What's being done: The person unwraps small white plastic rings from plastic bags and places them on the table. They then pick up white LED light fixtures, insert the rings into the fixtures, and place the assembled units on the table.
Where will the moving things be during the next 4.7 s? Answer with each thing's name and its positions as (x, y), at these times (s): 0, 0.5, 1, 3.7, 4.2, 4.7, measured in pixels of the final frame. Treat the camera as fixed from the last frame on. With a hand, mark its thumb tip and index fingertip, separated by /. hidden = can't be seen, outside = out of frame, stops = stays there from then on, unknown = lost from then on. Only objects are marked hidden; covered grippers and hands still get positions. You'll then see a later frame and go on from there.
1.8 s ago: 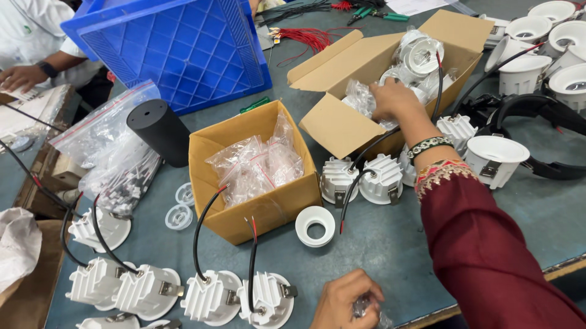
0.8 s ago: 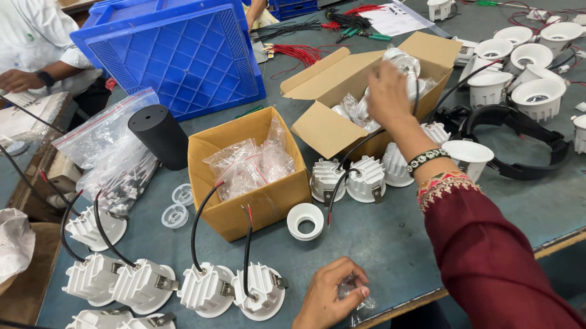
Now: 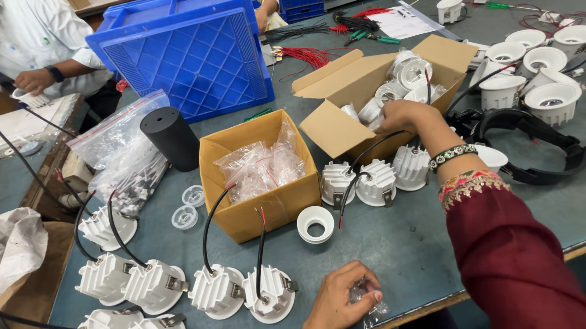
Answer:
crumpled clear plastic wrappers: (368, 302) (367, 300) (363, 288) hidden hidden hidden
white plastic ring: (377, 119) (383, 114) (383, 135) (381, 233) (371, 254) (355, 254)
clear plastic bag: (377, 117) (382, 108) (383, 124) (378, 232) (365, 250) (348, 250)
left hand: (378, 295)/(372, 287) (377, 294)/(371, 286) (373, 279)/(365, 270) (45, 312)/(44, 306) unknown
right hand: (379, 136)/(387, 123) (384, 123)/(389, 104) (396, 142)/(398, 122) (369, 256)/(366, 233) (381, 271)/(384, 246) (352, 270)/(360, 250)

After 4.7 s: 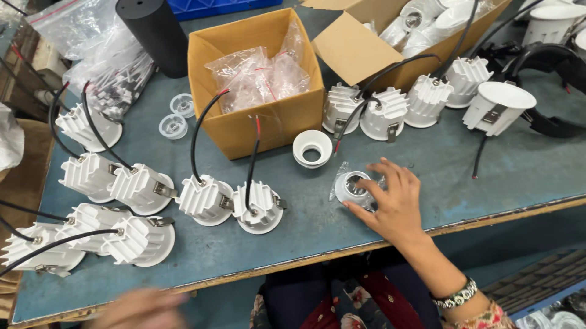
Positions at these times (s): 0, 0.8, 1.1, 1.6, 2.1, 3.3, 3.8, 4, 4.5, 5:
white plastic ring: (354, 188) (351, 202) (341, 195) (337, 194) (330, 198) (334, 195) (332, 199) (334, 205) (338, 200) (364, 156)
clear plastic bag: (348, 184) (351, 198) (348, 188) (342, 188) (338, 191) (339, 187) (341, 191) (338, 199) (348, 204) (350, 240)
left hand: (249, 310)/(235, 294) (359, 211)/(352, 179) (345, 198)/(337, 175) (336, 190)/(330, 175) (330, 184)/(325, 186) (330, 183)/(325, 177) (328, 184)/(327, 187) (326, 187)/(332, 192) (325, 181)/(326, 194) (353, 209)/(343, 212)
right hand: (348, 203)/(359, 185) (367, 189)/(358, 190) (345, 200)/(344, 179) (339, 192)/(337, 178) (350, 198)/(351, 174) (357, 184)/(354, 173) (361, 184)/(362, 184) (354, 182)/(356, 183) (338, 221)/(353, 186) (363, 173)/(379, 153)

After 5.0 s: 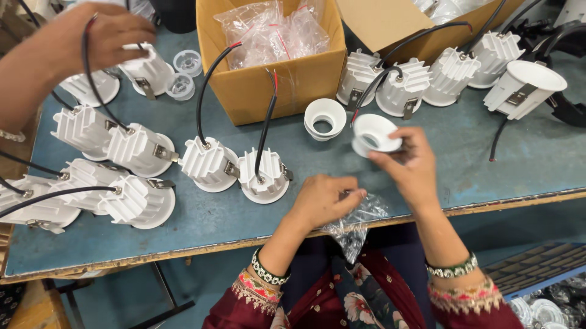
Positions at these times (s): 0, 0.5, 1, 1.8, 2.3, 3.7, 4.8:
white plastic ring: (375, 136) (321, 114) stops
clear plastic bag: (355, 222) (351, 228) (370, 225) hidden hidden (350, 203) (350, 203)
white plastic ring: hidden hidden hidden hidden (436, 7) (357, 154) (354, 175)
clear plastic bag: hidden hidden hidden hidden (434, 6) (353, 157) (352, 169)
left hand: (360, 190)/(349, 194) (361, 197)/(349, 200) (367, 207)/(352, 201) (362, 198)/(348, 206) (362, 200)/(351, 201) (349, 170)/(324, 143) (342, 163)/(338, 170)
right hand: (373, 154)/(391, 134) (320, 139)/(338, 111) (449, 47)/(450, 50) (423, 35)/(414, 2) (424, 26)/(428, 2) (386, 189)/(388, 182) (346, 194)/(355, 153)

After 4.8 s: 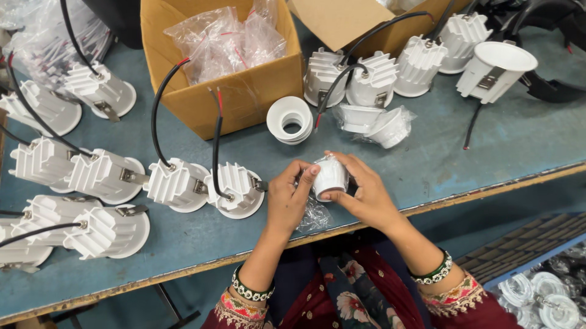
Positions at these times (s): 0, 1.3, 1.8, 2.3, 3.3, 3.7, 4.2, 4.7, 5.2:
white plastic ring: (330, 178) (327, 175) (334, 175) (342, 187) (329, 172) (371, 155) (306, 151) (284, 114) (288, 111)
clear plastic bag: (328, 172) (329, 169) (340, 165) (344, 174) (318, 165) (314, 161) (334, 188) (334, 193) (331, 186)
left hand: (317, 167)/(314, 173) (335, 190)/(318, 167) (336, 191)/(320, 168) (335, 201)/(334, 172) (317, 175)/(311, 157) (293, 154)/(294, 161) (315, 172)/(305, 173) (316, 173)/(306, 176) (312, 169)/(302, 170)
right hand: (323, 199)/(330, 155) (339, 171)/(343, 169) (361, 162)/(361, 165) (365, 157)/(365, 159) (338, 179)/(337, 152) (372, 158)/(373, 137) (327, 151)/(318, 127) (297, 138)/(291, 124) (376, 138)/(403, 112)

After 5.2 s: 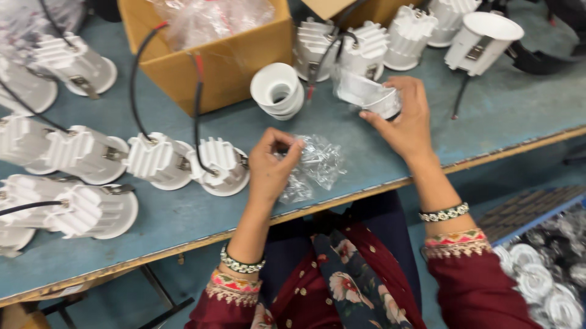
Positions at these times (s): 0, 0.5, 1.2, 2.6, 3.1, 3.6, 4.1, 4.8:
clear plastic bag: (320, 160) (308, 163) (309, 167) hidden hidden hidden hidden hidden
white plastic ring: (385, 103) (377, 110) (341, 129) (321, 137) (314, 132) (314, 136) (317, 146) (292, 132)
clear plastic bag: (387, 101) (374, 112) (341, 128) (319, 139) (316, 133) (322, 132) (316, 140) (311, 134)
left hand: (300, 144)/(291, 145) (288, 138)/(276, 143) (339, 171)/(312, 130) (327, 153)/(302, 129) (310, 141)/(286, 118) (305, 137)/(288, 124) (309, 143)/(297, 123) (281, 135)/(276, 116)
right hand: (363, 110)/(390, 81) (366, 123)/(384, 96) (343, 145)/(344, 113) (328, 143)/(326, 121) (326, 154)/(321, 112) (327, 145)/(327, 116) (343, 146)/(331, 131) (322, 146)/(321, 143)

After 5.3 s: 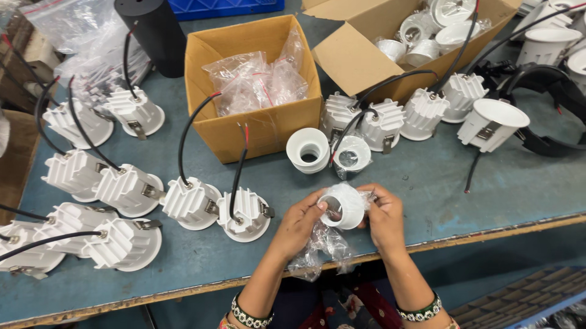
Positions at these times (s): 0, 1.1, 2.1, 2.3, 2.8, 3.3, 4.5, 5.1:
clear plastic bag: (316, 254) (316, 254) (319, 264) (316, 263) (318, 250) (323, 240) (326, 242) (335, 249)
white plastic ring: (342, 207) (332, 201) (315, 142) (307, 141) (311, 147) stops
clear plastic bag: (357, 200) (337, 191) (342, 241) (339, 240) (324, 228) (326, 226) (330, 229) (335, 231)
wrapped white plastic ring: (351, 154) (351, 154) (351, 154) (351, 154) (351, 154) (356, 154) (352, 154) (388, 183)
left hand: (323, 203)/(333, 193) (311, 196)/(315, 194) (340, 219)/(331, 222) (338, 217)/(328, 222) (333, 216)/(316, 215) (320, 209)/(313, 200) (324, 212)/(321, 206) (317, 214)/(331, 212)
right hand: (362, 198)/(355, 194) (346, 212)/(354, 176) (315, 176)/(317, 144) (304, 166)/(298, 136) (350, 174)/(364, 150) (337, 178)/(358, 161) (335, 177)/(355, 167) (413, 170)/(398, 169)

